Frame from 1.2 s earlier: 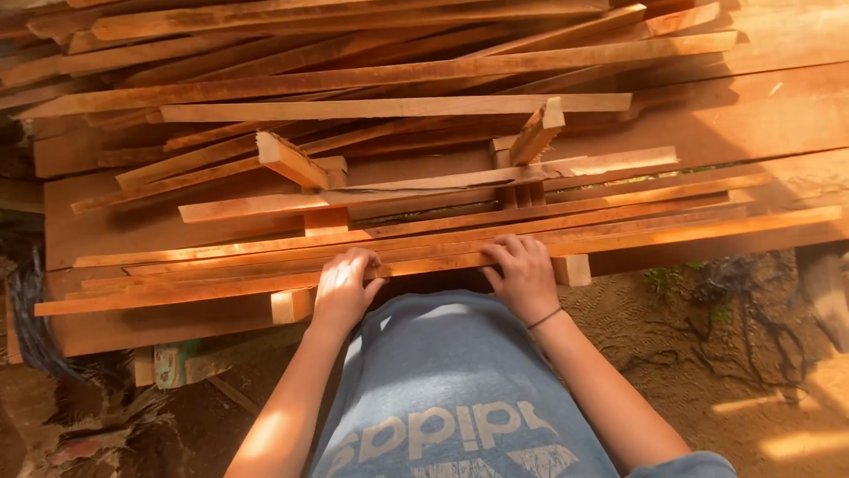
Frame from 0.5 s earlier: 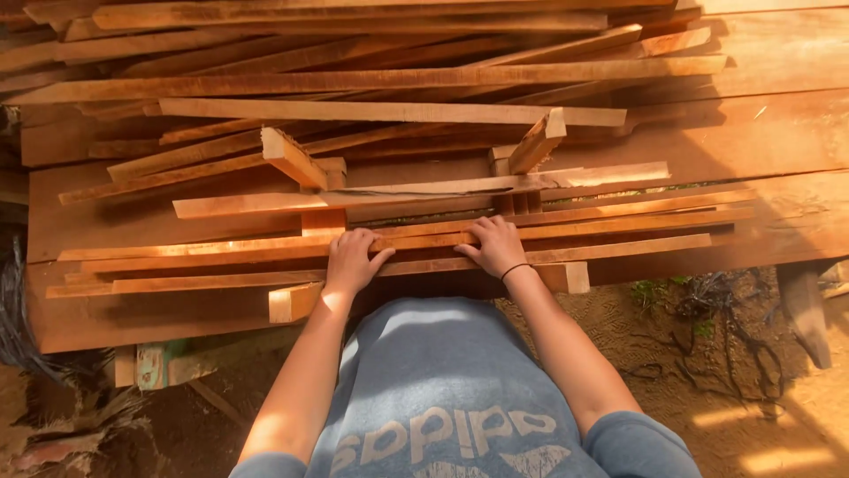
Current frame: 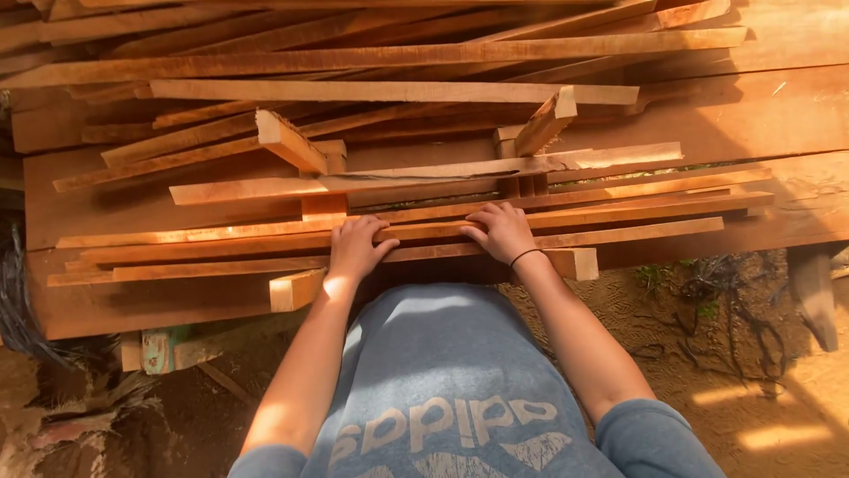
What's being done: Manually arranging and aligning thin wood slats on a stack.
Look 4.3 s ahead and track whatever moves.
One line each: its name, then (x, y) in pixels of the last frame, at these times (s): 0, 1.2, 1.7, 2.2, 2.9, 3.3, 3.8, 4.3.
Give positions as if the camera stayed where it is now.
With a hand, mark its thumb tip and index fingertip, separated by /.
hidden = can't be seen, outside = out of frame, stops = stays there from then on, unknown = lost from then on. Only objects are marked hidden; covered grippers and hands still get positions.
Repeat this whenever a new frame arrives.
long orange wood slat: (414, 214) (411, 219) (412, 210) (408, 212) (403, 204) stops
left hand: (397, 241)/(386, 225) (385, 212)/(376, 218) (385, 210)/(373, 206) (391, 213)/(379, 197) (390, 223)/(385, 230) (389, 221)/(383, 234) (389, 223)/(384, 236) (392, 220)/(382, 206)
right hand: (464, 229)/(469, 220) (469, 200)/(481, 205) (460, 201)/(480, 195) (458, 206)/(476, 198) (451, 226)/(463, 222) (455, 208)/(461, 196) (462, 209)/(464, 191) (456, 201)/(456, 198)

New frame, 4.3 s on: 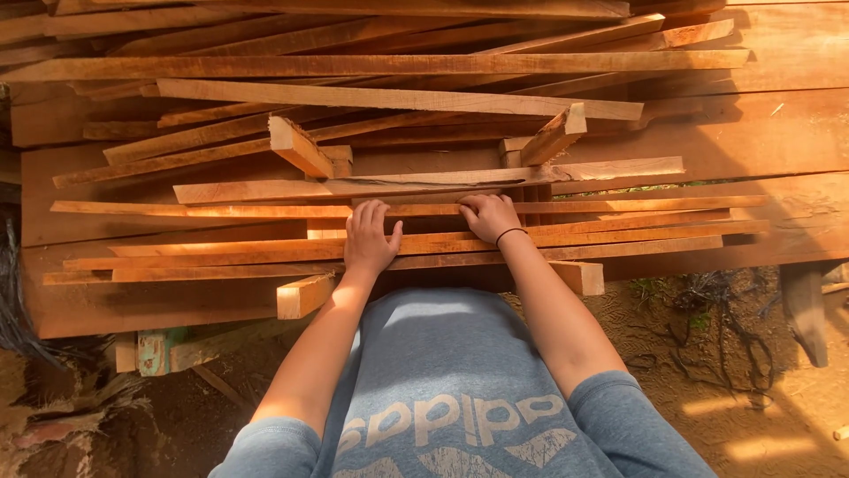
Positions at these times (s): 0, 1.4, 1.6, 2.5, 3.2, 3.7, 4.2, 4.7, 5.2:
pale wood slat with dark streak: (430, 182) (436, 216) (429, 252) (429, 234) stops
short pale wood slat: hidden (422, 185) (422, 185) (422, 185) (422, 185) (424, 212) (424, 218) (424, 224) (423, 227)
long orange wood slat: (411, 210) (415, 227) (415, 227) (415, 227) (415, 227) (415, 227) hidden hidden hidden
left hand: (398, 224)/(388, 209) (392, 232)/(383, 210) (399, 266)/(397, 241) (408, 250)/(395, 228) (420, 228)/(383, 169) (410, 220)/(388, 203) (406, 226)/(399, 214) (401, 227)/(395, 216) (409, 234)/(393, 224)
right hand: (461, 207)/(461, 204) (472, 232)/(474, 203) (490, 261)/(494, 240) (475, 241)/(474, 224) (462, 209)/(479, 209) (448, 212)/(467, 205) (465, 226)/(474, 209) (467, 226)/(471, 216) (464, 234)/(470, 219)

